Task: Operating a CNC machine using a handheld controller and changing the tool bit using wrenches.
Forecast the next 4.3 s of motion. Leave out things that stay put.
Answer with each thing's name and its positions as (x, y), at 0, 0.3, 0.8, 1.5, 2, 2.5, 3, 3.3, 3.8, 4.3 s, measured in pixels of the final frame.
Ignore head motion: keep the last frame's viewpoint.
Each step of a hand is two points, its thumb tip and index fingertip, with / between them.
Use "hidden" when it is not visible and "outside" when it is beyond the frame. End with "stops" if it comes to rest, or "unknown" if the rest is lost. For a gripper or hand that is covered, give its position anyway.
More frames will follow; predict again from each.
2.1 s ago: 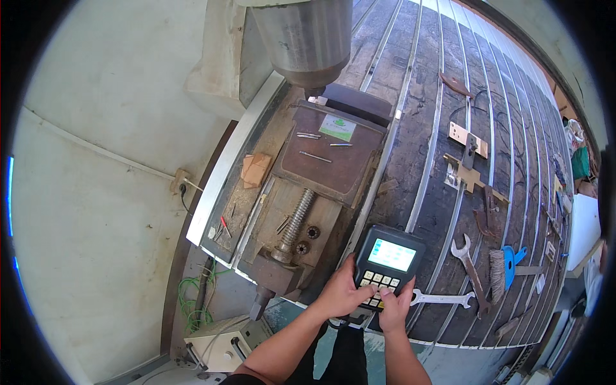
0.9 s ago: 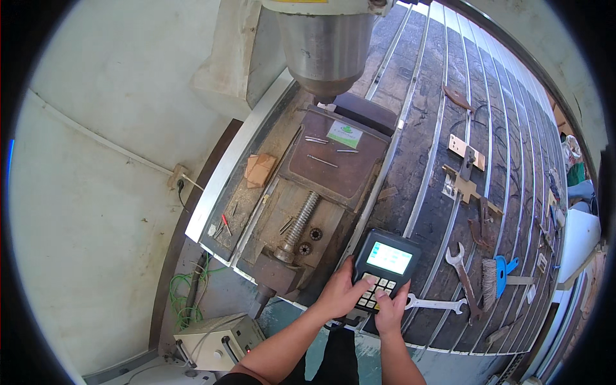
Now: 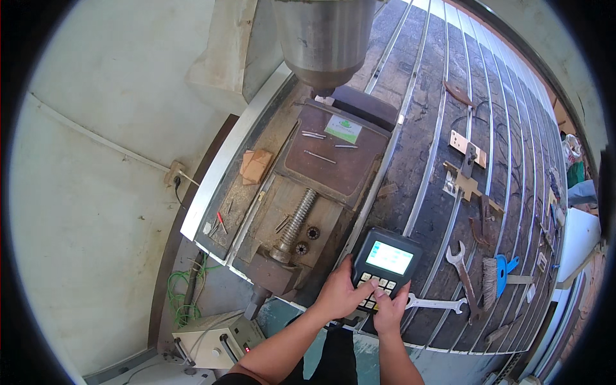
black handheld CNC controller: (384, 271) (385, 271) (383, 271) (378, 266) (375, 264) (370, 265) (372, 271) (375, 269) (379, 270) (369, 274)
left hand: (374, 281)/(361, 260) (375, 280)/(362, 260) (375, 277)/(361, 258) (369, 270)/(357, 256) (366, 269)/(357, 253) (362, 270)/(355, 255) (362, 275)/(356, 257) (363, 274)/(356, 256) (368, 277)/(358, 259) (358, 288)/(348, 262)
right hand: (379, 290)/(396, 267) (380, 291)/(396, 267) (378, 289)/(394, 267) (374, 283)/(388, 266) (372, 281)/(385, 266) (369, 283)/(382, 266) (370, 287)/(385, 268) (374, 286)/(388, 267) (374, 288)/(391, 266) (366, 293)/(384, 270)

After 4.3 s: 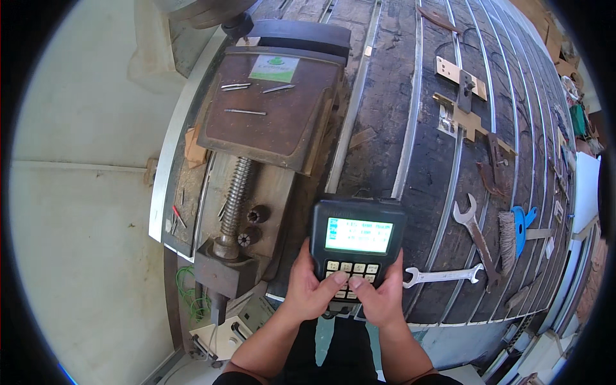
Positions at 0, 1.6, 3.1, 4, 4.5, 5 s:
black handheld CNC controller: (356, 251) (366, 246) (364, 247) (380, 259) (379, 266) (375, 274)
left hand: (342, 272)/(329, 238) (355, 268)/(336, 230) (351, 275)/(332, 230) (224, 50)/(223, 14) (224, 54)/(217, 19) (223, 54)/(220, 23)
right hand: (354, 277)/(375, 244) (365, 270)/(383, 238) (361, 272)/(383, 237) (372, 293)/(392, 252) (371, 299)/(395, 266) (361, 318)/(383, 279)

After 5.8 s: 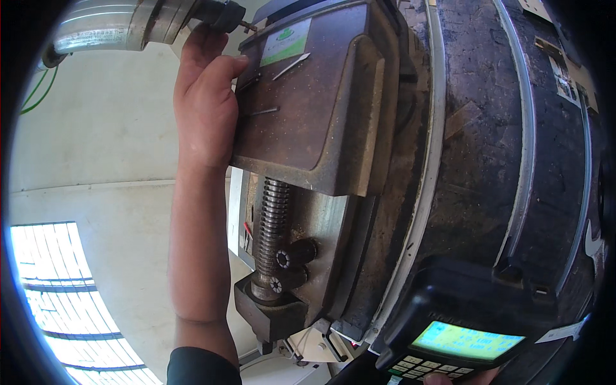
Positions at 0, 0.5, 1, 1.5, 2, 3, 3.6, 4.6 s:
black handheld CNC controller: (464, 332) (457, 332) (444, 293) (442, 277) (435, 255) (417, 384) outside hidden
left hand: (237, 62)/(217, 26) (235, 60)/(213, 23) (232, 69)/(207, 47) (392, 355)/(373, 315) (417, 302)/(412, 275) outside/(412, 375) outside unknown
right hand: outside/(487, 336) outside/(481, 332) (447, 332)/(476, 281) (452, 306)/(470, 264) (449, 280)/(457, 244) outside/(434, 378) outside unknown

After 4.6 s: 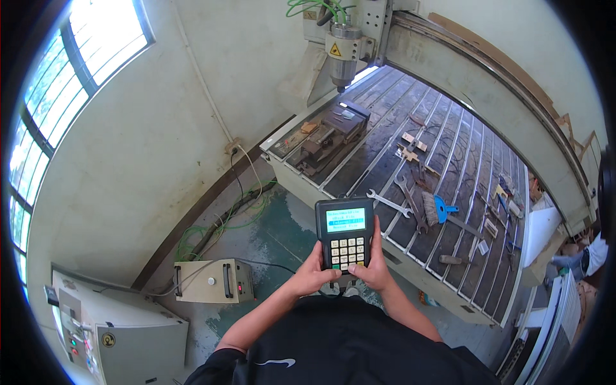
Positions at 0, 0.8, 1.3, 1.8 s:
black handheld CNC controller: (346, 235) (336, 240) (292, 271) (284, 268)
left hand: (339, 268)/(336, 238) (341, 280)/(325, 245) (284, 305)/(288, 285) (264, 347)/(264, 343)
right hand: (352, 266)/(374, 219) (351, 269)/(360, 212) (303, 296)/(314, 244) (292, 297)/(308, 244)

